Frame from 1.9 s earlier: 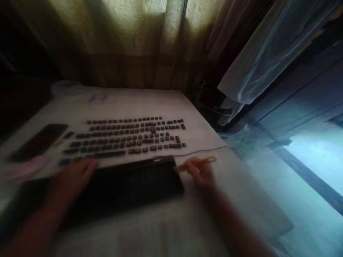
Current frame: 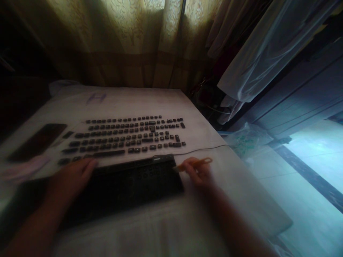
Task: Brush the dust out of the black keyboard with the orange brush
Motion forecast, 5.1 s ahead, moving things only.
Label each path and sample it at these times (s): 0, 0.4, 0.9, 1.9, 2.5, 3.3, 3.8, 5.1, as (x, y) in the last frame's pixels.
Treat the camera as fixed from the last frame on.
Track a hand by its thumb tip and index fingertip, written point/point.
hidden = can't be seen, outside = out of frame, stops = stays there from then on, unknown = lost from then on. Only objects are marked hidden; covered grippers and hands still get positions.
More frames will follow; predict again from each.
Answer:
orange-handled brush: (193, 165) (190, 165) (196, 161) (186, 168) (186, 168) (191, 164) (189, 165) (185, 169)
right hand: (184, 164)/(181, 168) (183, 164)/(180, 170) (189, 160)/(184, 161) (179, 169)/(176, 172) (178, 169)/(176, 172) (183, 165)/(181, 168) (181, 166)/(179, 170) (179, 173)/(175, 170)

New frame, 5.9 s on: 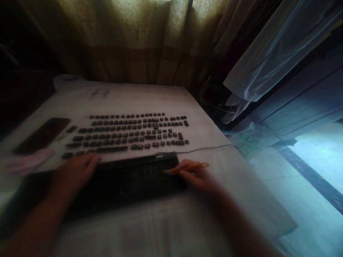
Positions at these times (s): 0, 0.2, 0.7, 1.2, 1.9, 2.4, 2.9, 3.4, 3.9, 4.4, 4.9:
orange-handled brush: (186, 168) (190, 166) (192, 163) (188, 168) (187, 168) (186, 168) (185, 168) (186, 168) (186, 168) (182, 171) (184, 167)
right hand: (179, 173)/(176, 172) (183, 169)/(179, 169) (185, 167)/(181, 166) (181, 171)/(177, 169) (180, 171)/(176, 171) (179, 172)/(175, 171) (179, 171)/(175, 170) (179, 171)/(175, 170) (179, 171)/(176, 169) (175, 175)/(170, 173) (179, 171)/(174, 169)

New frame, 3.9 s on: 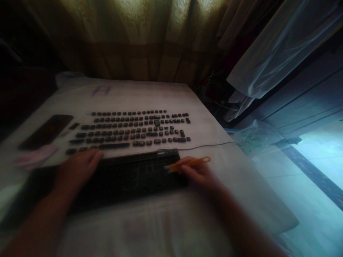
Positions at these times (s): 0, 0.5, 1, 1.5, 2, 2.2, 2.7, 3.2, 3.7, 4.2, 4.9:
orange-handled brush: (188, 164) (184, 167) (186, 164) (188, 164) (187, 164) (184, 167) (183, 168) (183, 167) (189, 161) (191, 160) (197, 156)
right hand: (181, 167)/(177, 165) (177, 171)/(172, 170) (180, 167)/(176, 165) (182, 167)/(176, 165) (181, 167)/(175, 165) (177, 170)/(171, 169) (177, 171)/(171, 170) (178, 170)/(172, 168) (184, 163)/(178, 164) (185, 162)/(183, 165) (190, 156)/(189, 161)

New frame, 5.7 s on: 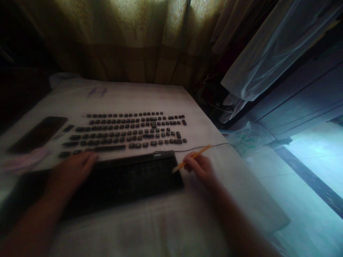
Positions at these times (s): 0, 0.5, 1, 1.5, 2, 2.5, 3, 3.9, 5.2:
orange-handled brush: (191, 158) (193, 156) (186, 163) (186, 164) (184, 160) (186, 163) (187, 161) (195, 160) (191, 160)
right hand: (185, 157)/(183, 163) (188, 154)/(187, 160) (180, 164)/(177, 168) (181, 164)/(178, 169) (179, 162)/(173, 159) (180, 163)/(176, 168) (181, 161)/(176, 159) (187, 159)/(183, 163) (184, 159)/(180, 158)

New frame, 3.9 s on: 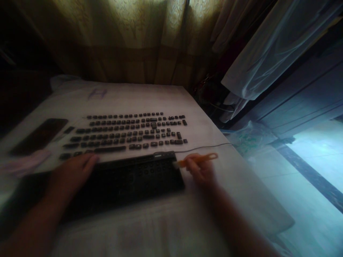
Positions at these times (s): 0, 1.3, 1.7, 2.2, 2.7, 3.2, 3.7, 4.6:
orange-handled brush: (196, 161) (191, 161) (183, 166) (187, 166) (179, 168) (181, 166) (185, 165) (175, 168)
right hand: (188, 160)/(183, 164) (184, 160)/(180, 159) (178, 166)/(171, 164) (181, 164)/(178, 170) (174, 168)/(167, 167) (176, 167)/(170, 166) (178, 165)/(173, 164) (170, 168)/(167, 167)

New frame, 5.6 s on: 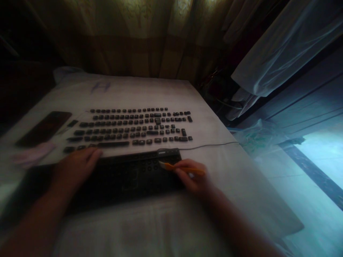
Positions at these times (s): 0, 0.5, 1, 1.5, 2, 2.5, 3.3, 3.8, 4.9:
orange-handled brush: (182, 169) (184, 171) (191, 164) (185, 169) (187, 165) (184, 169) (184, 168) (192, 164) (189, 167)
right hand: (177, 170)/(174, 170) (178, 171)/(177, 175) (187, 160)/(184, 163) (179, 169)/(175, 172) (182, 164)/(178, 166) (178, 168)/(176, 170) (179, 167)/(177, 170) (187, 162)/(184, 166) (183, 166)/(180, 169)

